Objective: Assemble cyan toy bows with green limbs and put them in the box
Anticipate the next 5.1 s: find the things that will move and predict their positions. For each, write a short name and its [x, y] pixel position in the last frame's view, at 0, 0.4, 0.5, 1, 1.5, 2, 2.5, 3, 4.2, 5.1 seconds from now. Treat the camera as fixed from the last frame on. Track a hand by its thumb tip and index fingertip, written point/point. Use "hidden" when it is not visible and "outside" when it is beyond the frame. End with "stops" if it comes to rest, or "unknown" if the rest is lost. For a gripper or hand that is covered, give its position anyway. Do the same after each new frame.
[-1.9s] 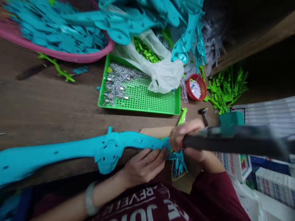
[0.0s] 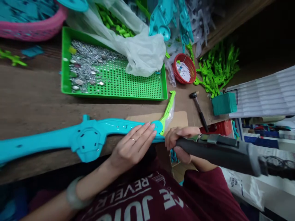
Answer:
cyan toy bow with green limbs: [88, 141] [89, 142] [85, 143] [88, 151] [93, 149] [118, 139] [51, 183] [28, 187] outside [7, 184]
gray electric screwdriver: [219, 152] [214, 141] [236, 104] [171, 15] stops
left hand: [149, 140]/[157, 132] [149, 141]/[157, 133] [148, 144]/[156, 137] [153, 150]/[155, 149] [159, 152]/[158, 152] outside/[40, 198] outside outside outside outside
right hand: [171, 149]/[170, 131] [169, 154]/[165, 138] [178, 126]/[166, 108] [169, 136]/[161, 132] [167, 152]/[162, 136] [167, 134]/[158, 128] outside outside outside outside

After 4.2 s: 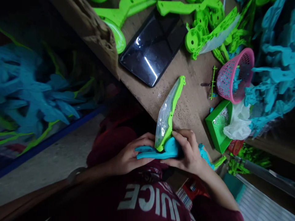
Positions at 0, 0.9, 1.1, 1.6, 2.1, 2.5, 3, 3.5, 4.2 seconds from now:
cyan toy bow with green limbs: [199, 151] [202, 151] [203, 151] [202, 152] [199, 153] [199, 153] [198, 155] [200, 158] [201, 157]
left hand: [153, 158]/[157, 153] [153, 161]/[156, 153] [156, 160]/[163, 155] [157, 161]/[153, 154] [149, 157]/[157, 160] [147, 160]/[157, 156] [156, 168]/[156, 153] [160, 168]/[160, 156] [140, 148]/[153, 158]
right hand: [162, 163]/[172, 131] [162, 169]/[165, 132] [163, 168]/[166, 132] [163, 165]/[175, 134] [160, 169]/[170, 153] [160, 166]/[168, 146] [163, 161]/[169, 144] [163, 166]/[170, 152] [161, 165]/[170, 155]

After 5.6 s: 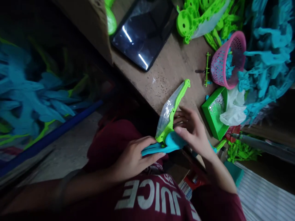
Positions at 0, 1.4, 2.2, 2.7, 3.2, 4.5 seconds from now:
cyan toy bow with green limbs: [184, 141] [206, 137] stops
left hand: [162, 151]/[158, 151] [168, 138]/[173, 138] [165, 143]/[166, 144] [166, 143]/[168, 142] [163, 143]/[166, 135] [156, 138]/[168, 142]
right hand: [171, 131]/[175, 109] [175, 146]/[185, 118] [175, 148]/[182, 129] [176, 149]/[183, 129] [176, 148]/[183, 129] [176, 152]/[181, 131]

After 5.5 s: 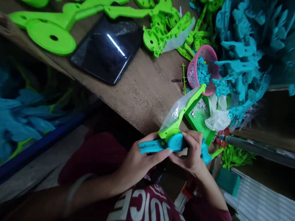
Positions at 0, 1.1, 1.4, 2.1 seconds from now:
cyan toy bow with green limbs: [203, 150] [176, 139] [177, 140] [180, 142]
left hand: [171, 149]/[169, 142] [167, 143]/[165, 135] [165, 144]/[165, 136] [165, 142]/[164, 133]
right hand: [167, 152]/[182, 133] [165, 139]/[163, 124] [165, 141]/[163, 124] [163, 138]/[161, 122]

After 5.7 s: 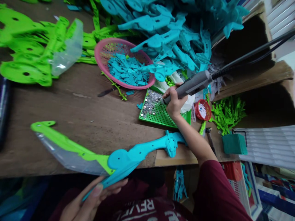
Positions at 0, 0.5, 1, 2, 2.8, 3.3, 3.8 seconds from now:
gray electric screwdriver: [191, 85] [190, 84] [236, 89] [243, 89] [278, 117] [242, 103] [245, 105]
white plastic bag: [185, 101] [185, 101] [185, 101] [184, 93] [188, 98] [197, 85] [196, 82]
right hand: [172, 86]/[176, 85] [168, 85]/[174, 84] [189, 84]/[193, 76] [206, 89]/[213, 87] [209, 111]/[216, 104] [202, 102]/[209, 97] [199, 106]/[208, 100]

